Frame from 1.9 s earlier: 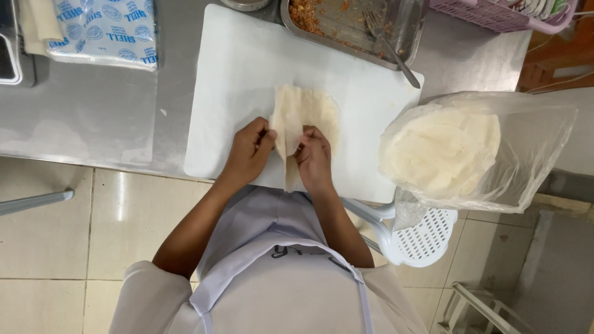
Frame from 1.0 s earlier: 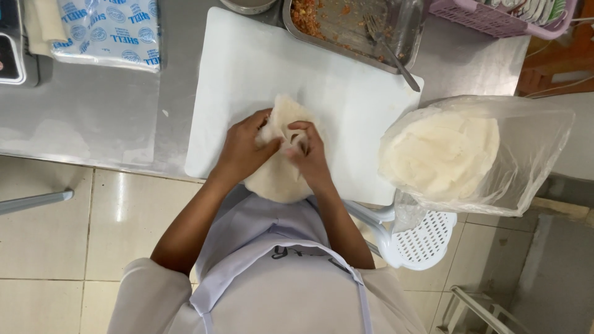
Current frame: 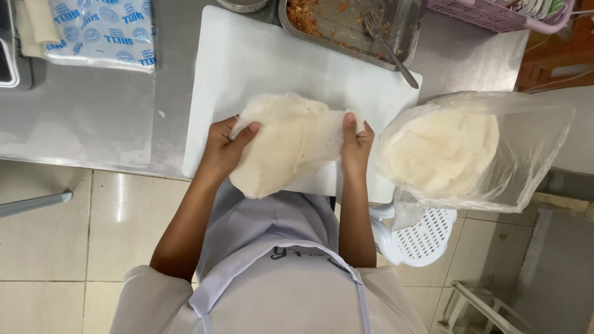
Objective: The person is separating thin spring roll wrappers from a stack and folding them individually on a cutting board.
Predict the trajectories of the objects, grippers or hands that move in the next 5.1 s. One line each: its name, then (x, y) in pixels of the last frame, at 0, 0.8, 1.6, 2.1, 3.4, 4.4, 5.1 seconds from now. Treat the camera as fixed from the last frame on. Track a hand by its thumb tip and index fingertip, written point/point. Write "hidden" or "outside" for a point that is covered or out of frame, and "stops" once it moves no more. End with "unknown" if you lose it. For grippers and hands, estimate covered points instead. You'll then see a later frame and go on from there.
thin round spring roll wrapper sheets: (277, 144) (239, 116) (294, 116) (297, 116) (294, 117) (284, 121) (292, 136)
thin round spring roll wrapper: (329, 135) (433, 140) (445, 150) stops
left hand: (258, 124)/(264, 124) (223, 105)/(222, 103) (250, 134)/(250, 126) (258, 127)/(261, 128) (255, 119)/(258, 119) (255, 127)/(259, 126) (301, 166)/(301, 161)
right hand: (352, 114)/(343, 128) (479, 143)/(482, 140) (266, 143)/(272, 132) (262, 146)/(266, 144) (320, 106)/(324, 122) (323, 106)/(326, 113) (379, 127)/(375, 118)

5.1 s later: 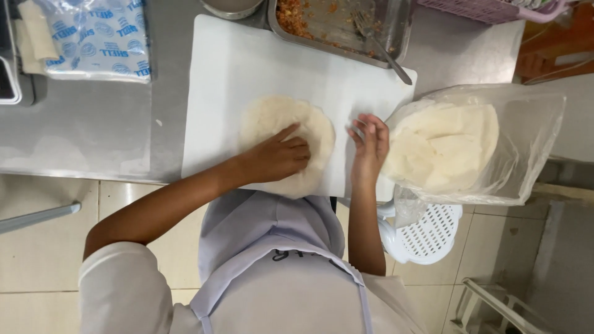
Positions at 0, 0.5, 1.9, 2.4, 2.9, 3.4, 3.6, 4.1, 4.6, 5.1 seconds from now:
thin round spring roll wrapper sheets: (288, 139) (325, 150) (336, 148) (335, 140) (320, 140) (322, 152) (320, 157) (321, 154) (319, 156) (319, 162)
left hand: (298, 169)/(298, 164) (352, 155)/(360, 144) (297, 103)/(303, 104) (329, 145)/(322, 126) (328, 146)/(334, 135) (320, 143)/(321, 141) (318, 140)/(324, 141) (327, 145)/(324, 127) (313, 136)/(313, 129) (321, 129)/(326, 124)
right hand: (373, 126)/(369, 118) (342, 173)/(343, 163) (363, 139)/(361, 144) (344, 145)/(336, 151) (339, 146)/(345, 134) (335, 137)/(328, 140) (341, 136)/(333, 140) (346, 134)/(338, 140) (342, 136)/(335, 141) (338, 138)/(326, 146)

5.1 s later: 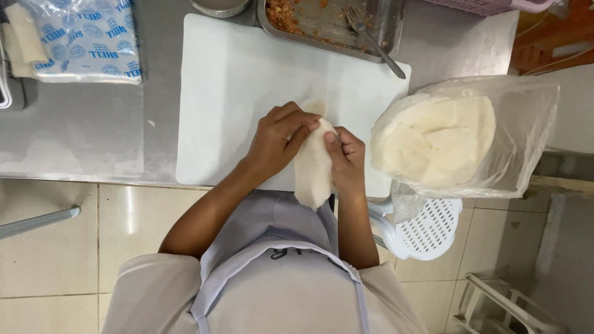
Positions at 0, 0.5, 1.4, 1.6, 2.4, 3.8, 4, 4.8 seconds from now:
thin round spring roll wrapper sheets: (314, 156) (313, 153) (312, 143) (316, 146) (308, 151) (330, 129) (331, 136) (331, 140)
left hand: (314, 122)/(319, 117) (317, 121)/(314, 117) (298, 121)/(298, 113) (312, 134)/(306, 115) (304, 127)/(296, 127) (298, 113)/(301, 104) (326, 122)/(320, 94) (327, 109)/(315, 96)
right hand: (333, 131)/(321, 140) (339, 129)/(326, 134) (346, 129)/(335, 131) (344, 128)/(333, 131) (329, 137)/(322, 144) (348, 122)/(344, 141) (339, 122)/(334, 139) (357, 121)/(352, 136)

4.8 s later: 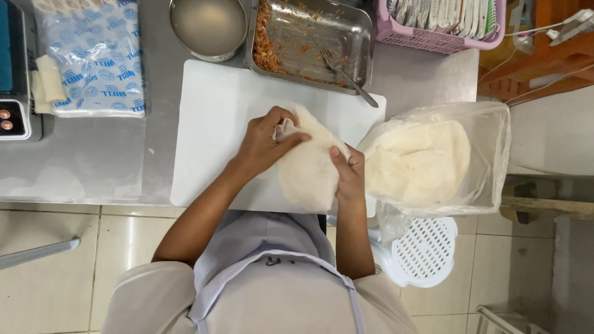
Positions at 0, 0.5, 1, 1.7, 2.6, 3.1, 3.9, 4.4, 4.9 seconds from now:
thin round spring roll wrapper sheets: (309, 162) (315, 159) (378, 188) (360, 162) (289, 141) (279, 158) (272, 179) (363, 172) (343, 161)
thin round spring roll wrapper: hidden hidden hidden hidden hidden hidden hidden (260, 148) (200, 133)
left hand: (303, 135)/(292, 124) (303, 138)/(306, 125) (271, 93)/(272, 93) (289, 142)/(301, 141) (253, 154)/(251, 140) (249, 154)/(251, 143) (261, 152)/(254, 160) (253, 139)/(246, 152) (247, 160)/(235, 147)
right hand: (332, 145)/(329, 159) (332, 153)/(330, 165) (419, 183)/(412, 163) (376, 195)/(370, 178) (263, 161)/(264, 158) (286, 158)/(295, 162) (277, 159)/(281, 155) (404, 154)/(392, 146) (320, 155)/(328, 143)

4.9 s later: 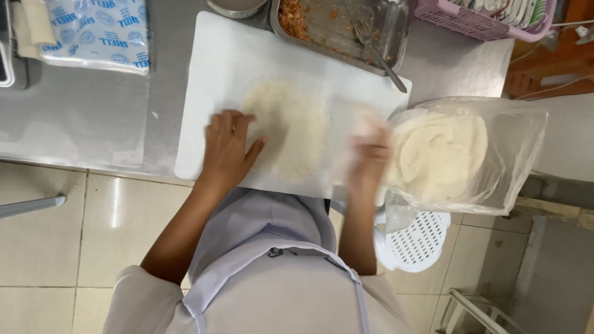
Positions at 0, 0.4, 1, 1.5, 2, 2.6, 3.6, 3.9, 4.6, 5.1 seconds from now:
thin round spring roll wrapper sheets: (364, 148) (294, 128) (293, 126) (281, 135) (285, 145) (272, 151) (276, 149) (281, 150) (279, 150) (277, 154)
left hand: (264, 137)/(251, 121) (267, 148)/(265, 137) (267, 144)/(266, 134) (277, 146)/(269, 124) (263, 140)/(267, 141) (255, 124)/(259, 124) (281, 147)/(266, 146) (273, 144)/(263, 153) (273, 137)/(264, 144) (280, 143)/(273, 132)
right hand: (341, 140)/(351, 127) (271, 149)/(268, 148) (267, 154)/(274, 152) (279, 146)/(276, 136) (294, 138)/(297, 139) (296, 140)/(286, 139) (302, 134)/(288, 142) (308, 131)/(295, 136) (296, 136)/(285, 138) (289, 138)/(283, 141)

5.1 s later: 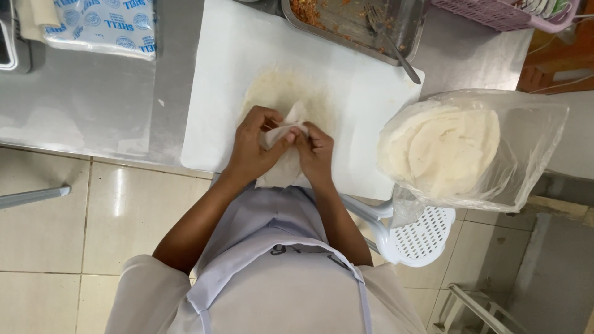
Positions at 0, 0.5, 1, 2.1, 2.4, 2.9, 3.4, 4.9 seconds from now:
thin round spring roll wrapper sheets: (286, 144) (293, 136) (298, 129) (293, 133) (293, 137) (288, 140) (283, 145) (285, 143)
left hand: (290, 132)/(283, 121) (271, 118)/(277, 119) (281, 127)/(279, 108) (277, 132)/(286, 120) (272, 131)/(284, 117) (278, 119)/(288, 111) (273, 119)/(278, 115) (269, 112)/(280, 112)
right hand: (298, 128)/(292, 131) (314, 128)/(304, 128) (304, 128)/(304, 141) (301, 125)/(303, 133) (310, 120)/(309, 121) (303, 130)/(298, 121) (291, 129)/(289, 119) (310, 117)/(305, 121)

